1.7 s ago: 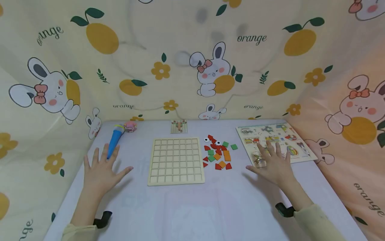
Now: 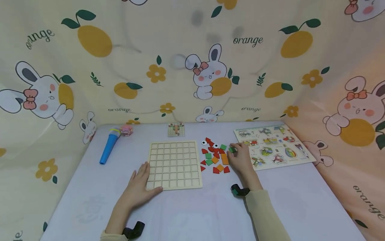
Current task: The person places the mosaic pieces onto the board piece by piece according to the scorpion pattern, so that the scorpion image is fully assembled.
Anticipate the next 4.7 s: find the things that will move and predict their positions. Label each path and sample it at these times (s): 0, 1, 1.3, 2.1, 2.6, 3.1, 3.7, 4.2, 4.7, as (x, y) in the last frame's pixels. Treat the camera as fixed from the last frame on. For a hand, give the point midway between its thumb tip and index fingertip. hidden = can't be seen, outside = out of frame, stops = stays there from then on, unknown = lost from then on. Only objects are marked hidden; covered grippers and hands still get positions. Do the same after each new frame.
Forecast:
red quarter-circle mosaic piece: (221, 151) (221, 151) (221, 151) (222, 149) (207, 146) (195, 147) (193, 148) stops
right hand: (232, 149) (224, 152) (224, 152) (224, 150) (208, 147) (196, 148) stops

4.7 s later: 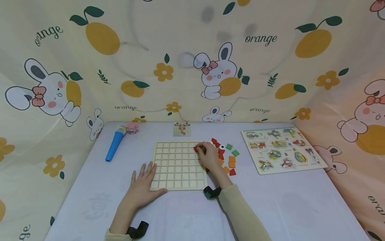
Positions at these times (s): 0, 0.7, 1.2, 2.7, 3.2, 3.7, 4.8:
right hand: (200, 147) (199, 148) (200, 146) (201, 149) (201, 149) (216, 140) (217, 139)

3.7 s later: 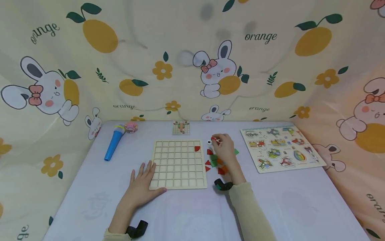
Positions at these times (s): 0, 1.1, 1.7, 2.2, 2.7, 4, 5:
red quarter-circle mosaic piece: (214, 139) (213, 139) (204, 136) (191, 143) stops
right hand: (215, 138) (216, 138) (209, 137) (196, 142) (196, 142) (240, 143) (239, 152)

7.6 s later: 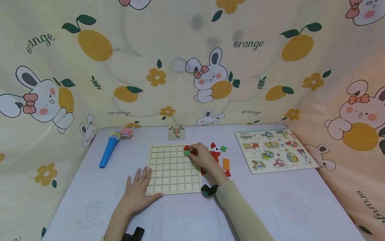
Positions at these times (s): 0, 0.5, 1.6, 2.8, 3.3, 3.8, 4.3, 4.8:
white eye mosaic piece: (217, 149) (217, 149) (217, 149) (216, 149) (215, 150) (213, 150) (213, 149) (190, 147)
right hand: (191, 152) (191, 154) (220, 149) (219, 150) (218, 150) (217, 150) (217, 149) (193, 148)

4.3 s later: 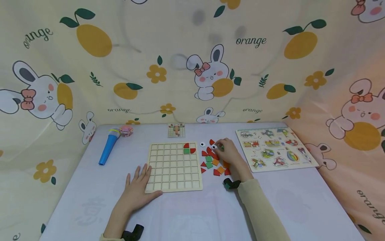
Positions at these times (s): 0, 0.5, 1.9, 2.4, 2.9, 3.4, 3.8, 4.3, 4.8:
white eye mosaic piece: (214, 147) (190, 145) (180, 145) stops
right hand: (217, 147) (193, 146) (184, 145) (197, 141) (217, 141) (215, 142) (215, 144) (211, 142) (210, 141)

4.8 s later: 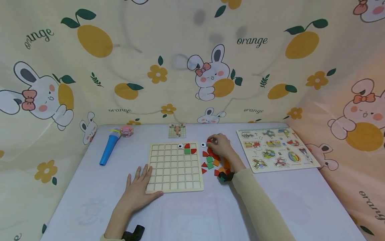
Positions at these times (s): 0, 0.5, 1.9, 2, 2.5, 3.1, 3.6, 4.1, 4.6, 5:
red quarter-circle mosaic piece: (209, 141) (193, 146) (181, 151) stops
right hand: (211, 141) (195, 144) (184, 152) (184, 151) (184, 151) (183, 151) (200, 145) (224, 144) (228, 148) (230, 148)

